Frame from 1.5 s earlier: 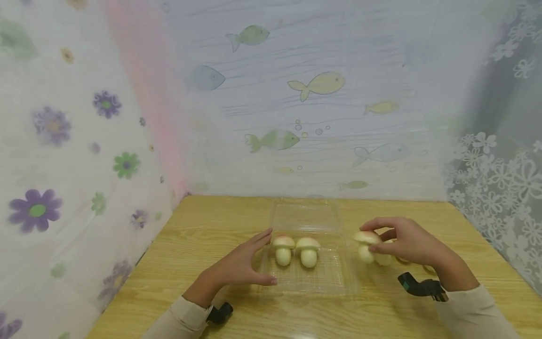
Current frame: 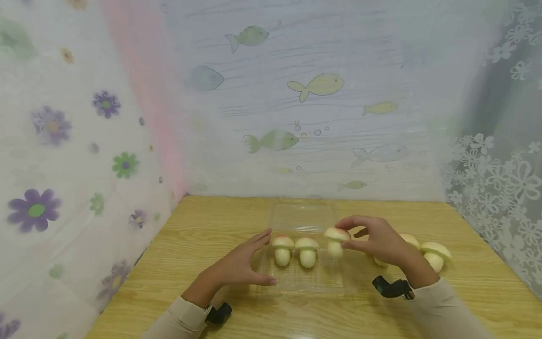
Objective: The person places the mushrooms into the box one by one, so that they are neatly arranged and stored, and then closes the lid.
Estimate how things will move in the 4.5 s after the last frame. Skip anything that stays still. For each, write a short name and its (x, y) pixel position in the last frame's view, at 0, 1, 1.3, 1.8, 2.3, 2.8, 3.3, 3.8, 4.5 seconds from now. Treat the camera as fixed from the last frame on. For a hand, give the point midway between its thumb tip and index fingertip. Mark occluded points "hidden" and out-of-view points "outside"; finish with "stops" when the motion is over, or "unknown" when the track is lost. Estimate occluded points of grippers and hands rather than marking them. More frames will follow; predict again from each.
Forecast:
cream toy mushroom with pink-tipped cap: (335, 241) (330, 249) (329, 249) stops
right hand: (336, 236) (329, 242) stops

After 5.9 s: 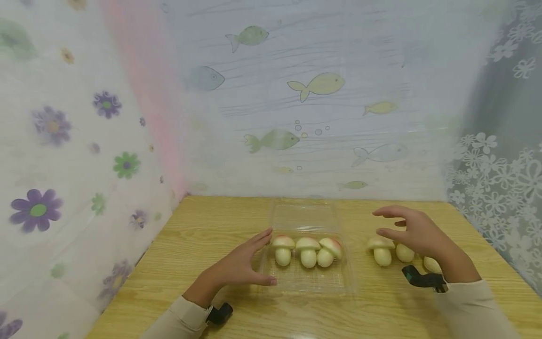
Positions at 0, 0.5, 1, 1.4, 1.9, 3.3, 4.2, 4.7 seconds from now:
cream toy mushroom with red-tipped cap: (431, 264) (431, 264) (431, 264) (431, 264) (435, 257) (439, 256) (440, 249) (429, 238)
right hand: (372, 221) (404, 227) (425, 232) (430, 241) (432, 247) (441, 247) (439, 239) (430, 228)

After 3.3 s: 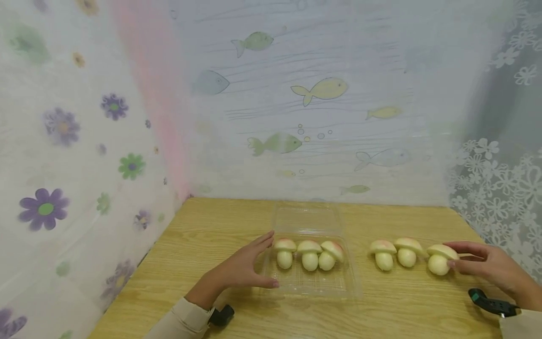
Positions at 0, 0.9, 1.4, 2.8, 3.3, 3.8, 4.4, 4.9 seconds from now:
cream toy mushroom with red-tipped cap: (441, 259) (441, 251) (430, 240) (380, 224) (363, 223) (351, 225) (338, 231) (329, 234)
right hand: (443, 251) (441, 243) (432, 233) (381, 217) (366, 218) (352, 218) (338, 225) (328, 230)

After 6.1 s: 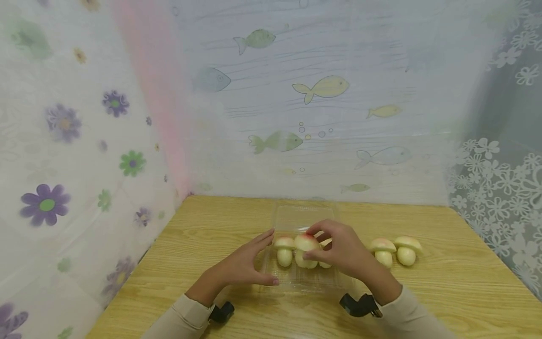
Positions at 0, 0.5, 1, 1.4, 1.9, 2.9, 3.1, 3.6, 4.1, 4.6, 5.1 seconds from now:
cream toy mushroom with red-tipped cap: (305, 249) (291, 257) (284, 266) (282, 270) stops
right hand: (301, 246) (290, 256) (281, 267) (278, 271) (278, 268) (279, 266) (279, 264) (283, 259) (297, 248) (318, 229) (342, 220)

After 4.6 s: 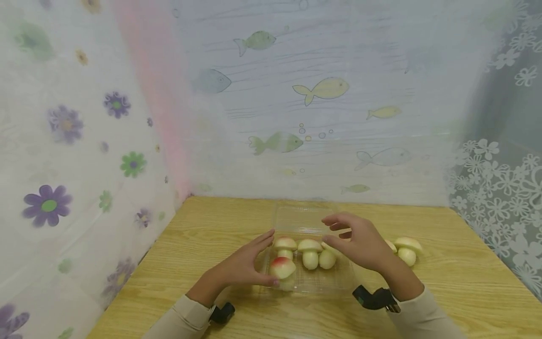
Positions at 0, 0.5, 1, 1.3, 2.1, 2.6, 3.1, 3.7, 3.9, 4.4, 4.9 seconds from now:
right hand: (318, 230) (342, 220) (364, 217) (376, 216) (391, 225) (396, 232) (398, 235) stops

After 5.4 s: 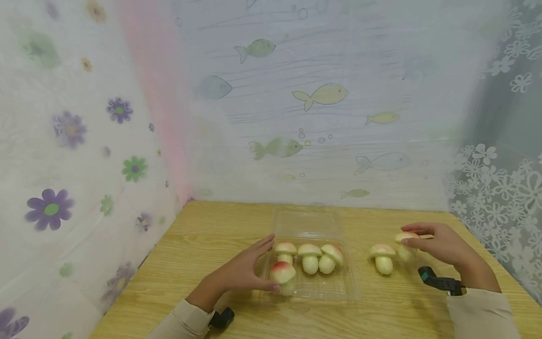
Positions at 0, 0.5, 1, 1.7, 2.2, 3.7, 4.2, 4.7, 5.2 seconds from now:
cream toy mushroom with red-tipped cap: (407, 245) (405, 240) (399, 238) (386, 238) (379, 238) (353, 244) (344, 248) (337, 254) (328, 259)
right hand: (398, 234) (395, 229) (389, 227) (377, 227) (369, 229) (345, 237) (337, 242) (329, 248) (320, 254)

